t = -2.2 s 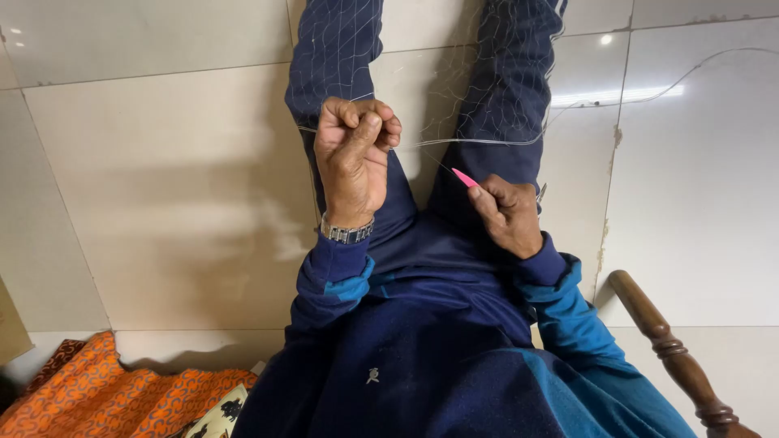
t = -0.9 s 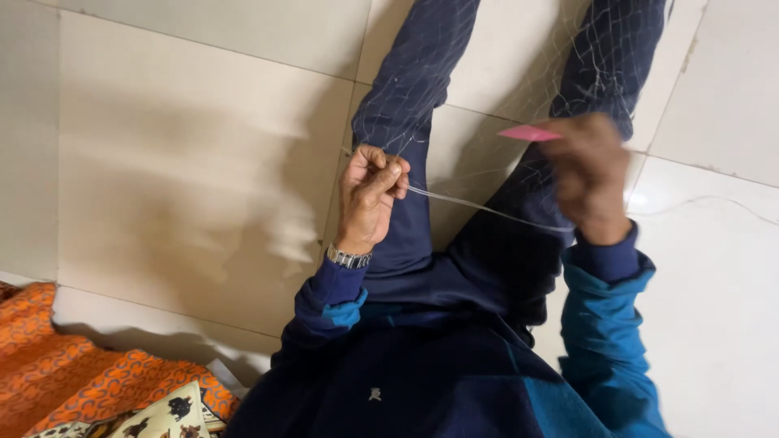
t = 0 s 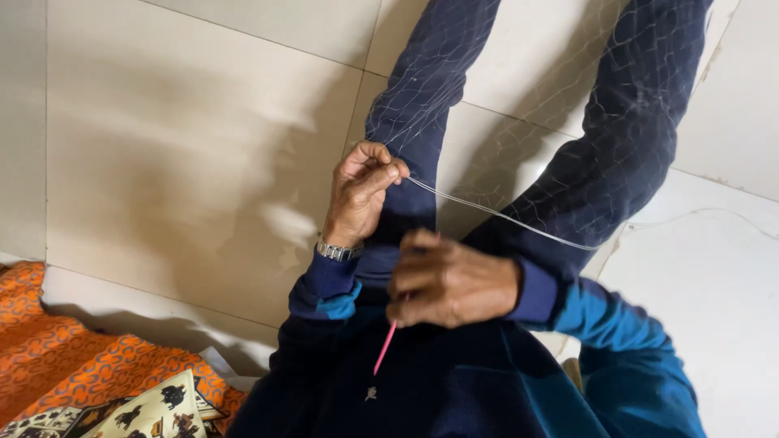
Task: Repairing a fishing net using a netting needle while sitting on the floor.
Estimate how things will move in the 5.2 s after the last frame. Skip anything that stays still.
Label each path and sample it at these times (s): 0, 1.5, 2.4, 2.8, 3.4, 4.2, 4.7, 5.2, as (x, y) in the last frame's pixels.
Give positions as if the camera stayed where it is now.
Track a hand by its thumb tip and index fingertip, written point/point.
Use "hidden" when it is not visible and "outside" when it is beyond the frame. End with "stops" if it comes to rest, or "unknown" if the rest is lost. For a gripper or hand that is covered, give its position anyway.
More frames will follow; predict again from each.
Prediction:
pink netting needle: (398, 311) (229, 308) (487, 123) (488, 185) (530, 176) (509, 191) (474, 242) (323, 410)
clear nylon fishing net: (523, 128) (521, 126) (503, 99) (525, 115) (518, 114) (510, 125) (516, 125) (528, 133)
left hand: (396, 171)/(386, 162) (430, 181)/(412, 157) (445, 183)/(431, 163) (444, 185)/(430, 162) (459, 185)/(444, 168) (459, 191)/(451, 179) (461, 199)/(456, 188) (438, 197)/(425, 175)
right hand: (399, 319)/(393, 317) (239, 306)/(230, 311) (496, 121)/(485, 116) (489, 189)/(487, 183) (518, 174)/(512, 173) (521, 190)/(511, 182) (481, 251)/(463, 219) (333, 416)/(317, 414)

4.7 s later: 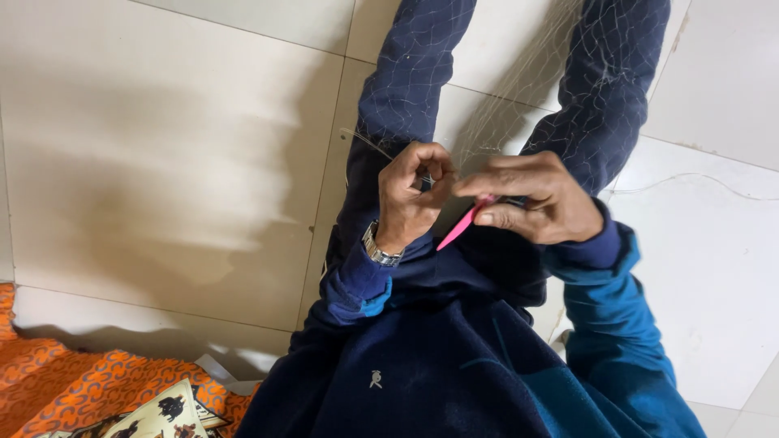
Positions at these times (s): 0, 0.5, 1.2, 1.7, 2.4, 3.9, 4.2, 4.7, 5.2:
pink netting needle: (472, 213) (339, 393) (236, 351) (466, 138) (384, 192) (364, 305) (332, 322) (358, 352) (391, 388)
clear nylon fishing net: (502, 97) (512, 105) (512, 103) (497, 81) (506, 92) (511, 86) (510, 89) (501, 112) (512, 120)
left hand: (452, 175)/(448, 164) (428, 176)/(414, 154) (412, 181)/(403, 175) (394, 164)/(399, 166) (395, 157)/(401, 161) (475, 160)/(463, 158) (462, 160)/(454, 161) (445, 166)/(441, 158) (443, 182)/(456, 157)
right hand: (479, 222)/(460, 191) (350, 398)/(334, 398) (266, 346)/(228, 350) (486, 124)/(461, 129) (382, 189)/(388, 191) (367, 303)/(351, 248) (337, 320)/(308, 269) (367, 348)/(357, 344) (377, 386)/(362, 386)

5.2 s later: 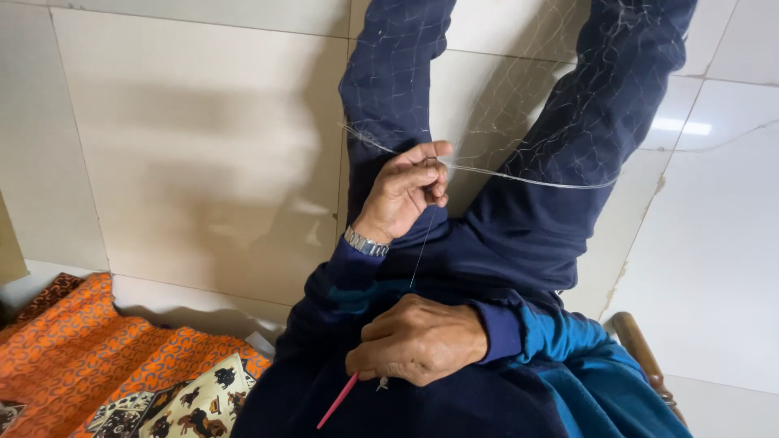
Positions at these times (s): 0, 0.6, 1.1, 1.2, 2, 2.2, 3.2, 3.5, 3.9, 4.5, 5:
pink netting needle: (357, 376) (411, 246) (429, 120) (414, 142) (344, 319) (326, 322) (282, 278) (322, 202) (450, 164) (408, 162) (437, 161)
clear nylon fishing net: (499, 97) (501, 71) (489, 21) (487, 26) (475, 81) (474, 84) (467, 83) (470, 79) (459, 77) (476, 73) (464, 81)
left hand: (432, 172)/(447, 144) (387, 159)/(370, 146) (383, 173)/(380, 141) (372, 168)/(369, 141) (384, 164)/(379, 145) (387, 164)/(383, 146) (393, 159)/(375, 153) (359, 166)/(366, 151) (403, 171)/(387, 154) (430, 167)/(411, 152) (428, 172)/(413, 154)
right hand: (342, 373)/(332, 373) (424, 234)/(416, 235) (453, 110)/(431, 105) (435, 137)/(392, 125) (355, 314)/(342, 314) (335, 318)/(326, 317) (273, 286)/(266, 282) (322, 204)/(316, 213) (455, 165)/(445, 159) (402, 163)/(398, 151) (449, 157)/(439, 159)

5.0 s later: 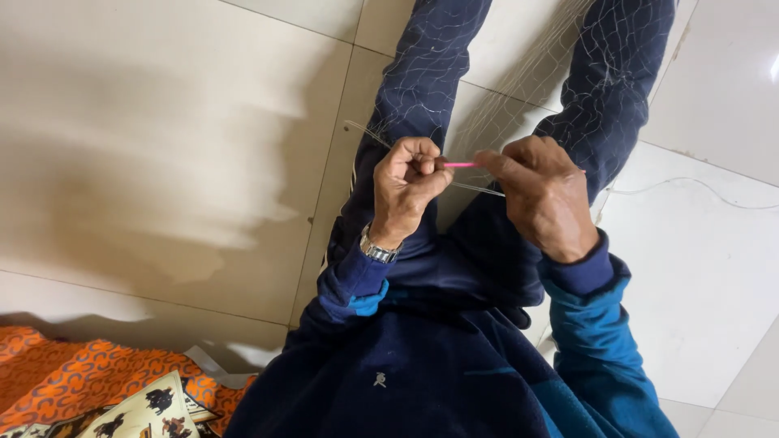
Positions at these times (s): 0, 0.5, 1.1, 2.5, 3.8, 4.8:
pink netting needle: (480, 164) (488, 175) (456, 206) (513, 110) (394, 333) (512, 219)
clear nylon fishing net: (505, 95) (508, 100) (514, 101) (509, 70) (516, 104) (520, 100)
left hand: (449, 176)/(439, 155) (446, 170)/(448, 158) (452, 176)/(446, 157) (399, 156)/(415, 169) (432, 160)/(434, 135) (402, 130)/(379, 108)
right hand: (494, 162)/(482, 162) (497, 170)/(492, 168) (461, 208)/(447, 204) (497, 113)/(471, 114) (392, 345)/(370, 348) (515, 219)/(503, 214)

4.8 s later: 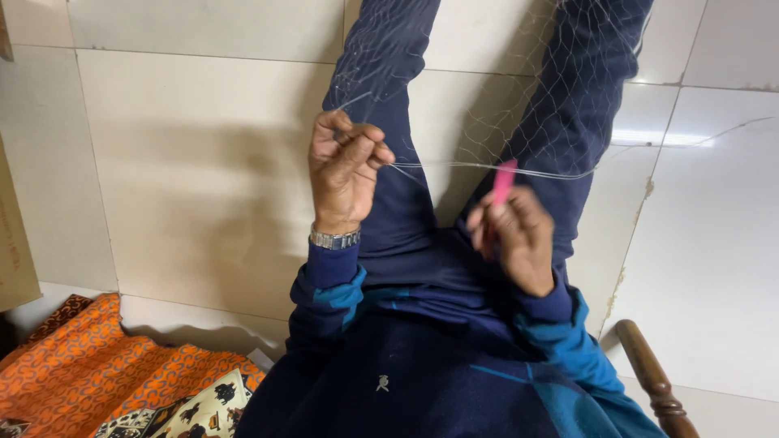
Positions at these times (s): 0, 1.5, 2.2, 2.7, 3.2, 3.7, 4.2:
pink netting needle: (498, 204) (352, 207) (373, 342) (334, 380) (253, 369) (245, 333) (447, 142)
clear nylon fishing net: (475, 85) (463, 47) (460, 77) (455, 79) (451, 79) (454, 76) (449, 73)
left hand: (365, 140)/(341, 125) (339, 168)/(338, 150) (368, 155)/(362, 137) (376, 161)/(366, 137) (392, 166)/(367, 137) (379, 145)/(361, 145) (396, 163)/(375, 149)
right hand: (500, 204)/(488, 201) (344, 190)/(352, 190) (377, 345)/(372, 340) (340, 383)/(330, 376) (265, 368)/(253, 359) (218, 366)/(237, 353) (447, 144)/(442, 140)

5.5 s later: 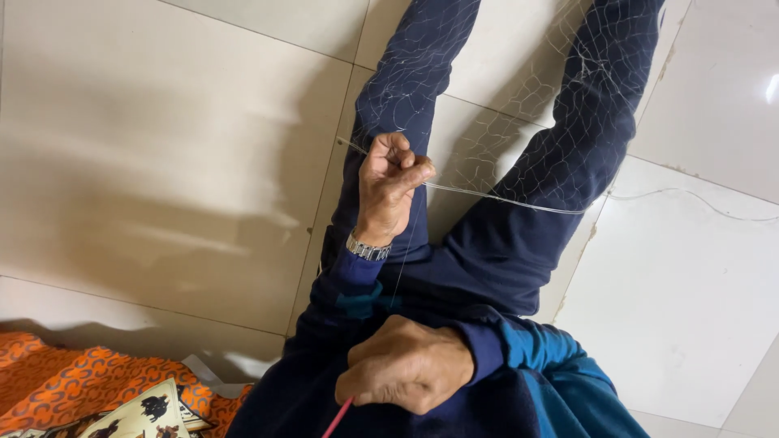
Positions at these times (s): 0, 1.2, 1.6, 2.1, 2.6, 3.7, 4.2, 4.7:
pink netting needle: (352, 398) (475, 147) (459, 160) (339, 358) (240, 406) (273, 349) (273, 316) (406, 284)
clear nylon fishing net: (499, 103) (487, 94) (491, 98) (493, 121) (510, 125) (499, 125) (491, 133) (487, 140)
left hand: (427, 174)/(407, 147) (391, 161)/(404, 173) (390, 159)/(405, 169) (383, 157)/(405, 166) (412, 160)/(412, 117) (454, 157)/(433, 147) (422, 185)/(406, 180) (430, 194)/(413, 195)
right hand: (356, 397)/(347, 397) (479, 144)/(472, 146) (470, 155)/(461, 154) (335, 366)/(322, 369) (289, 380)/(256, 379) (278, 350)/(265, 352) (284, 317)/(265, 320) (423, 287)/(393, 276)

